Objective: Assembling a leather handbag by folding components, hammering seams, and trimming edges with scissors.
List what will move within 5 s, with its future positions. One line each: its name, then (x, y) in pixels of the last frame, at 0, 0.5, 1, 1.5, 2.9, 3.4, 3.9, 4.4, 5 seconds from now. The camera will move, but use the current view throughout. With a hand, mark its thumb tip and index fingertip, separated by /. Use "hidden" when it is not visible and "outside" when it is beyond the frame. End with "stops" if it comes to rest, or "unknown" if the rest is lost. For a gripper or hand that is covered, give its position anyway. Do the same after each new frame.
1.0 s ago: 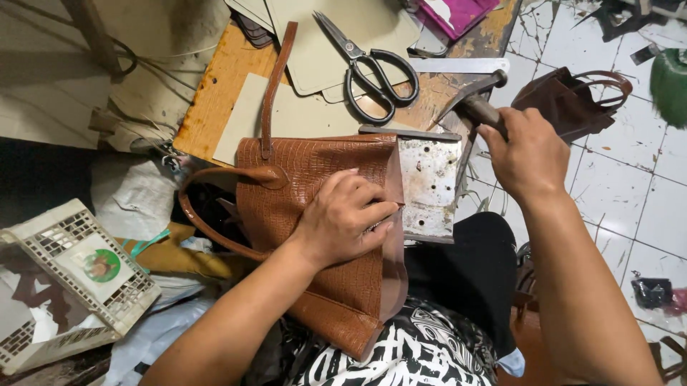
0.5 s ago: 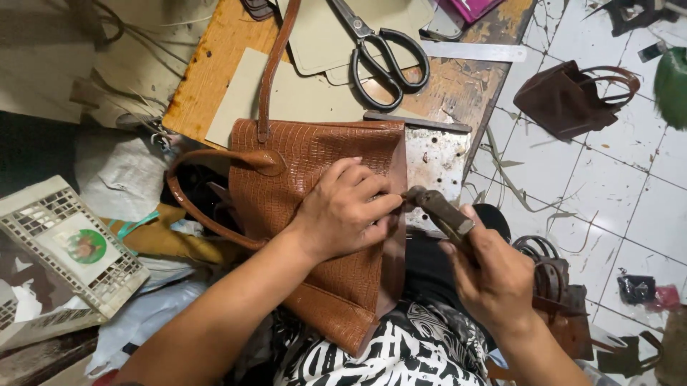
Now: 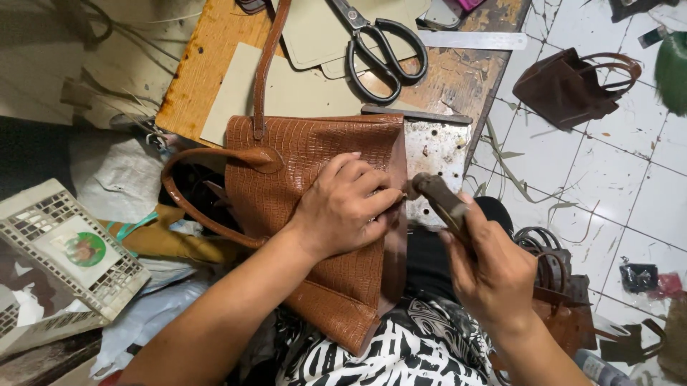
claw hammer with wooden handle: (443, 205) (437, 209) (432, 213) (428, 209) (436, 204) (449, 203) (452, 205) (455, 211) (453, 205)
right hand: (450, 231)/(466, 196) (444, 234)/(456, 195) (440, 234)/(453, 197) (438, 231)/(446, 194) (432, 222)/(445, 192) (446, 224)/(462, 188) (439, 221)/(451, 188) (440, 226)/(451, 194) (435, 217)/(448, 185)

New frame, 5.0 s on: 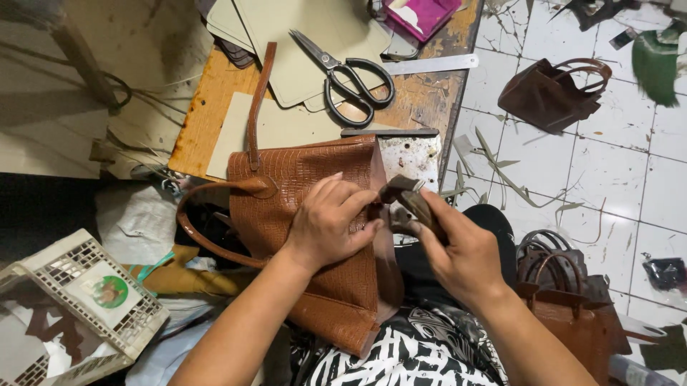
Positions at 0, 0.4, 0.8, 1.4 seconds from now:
claw hammer with wooden handle: (418, 207) (452, 108) (431, 102) (449, 113)
left hand: (381, 221)/(374, 198) (363, 217)/(350, 178) (270, 220)/(227, 198) (244, 216)/(230, 203)
right hand: (415, 224)/(421, 193) (450, 136)/(459, 104) (435, 120)/(438, 100) (348, 243)/(348, 234)

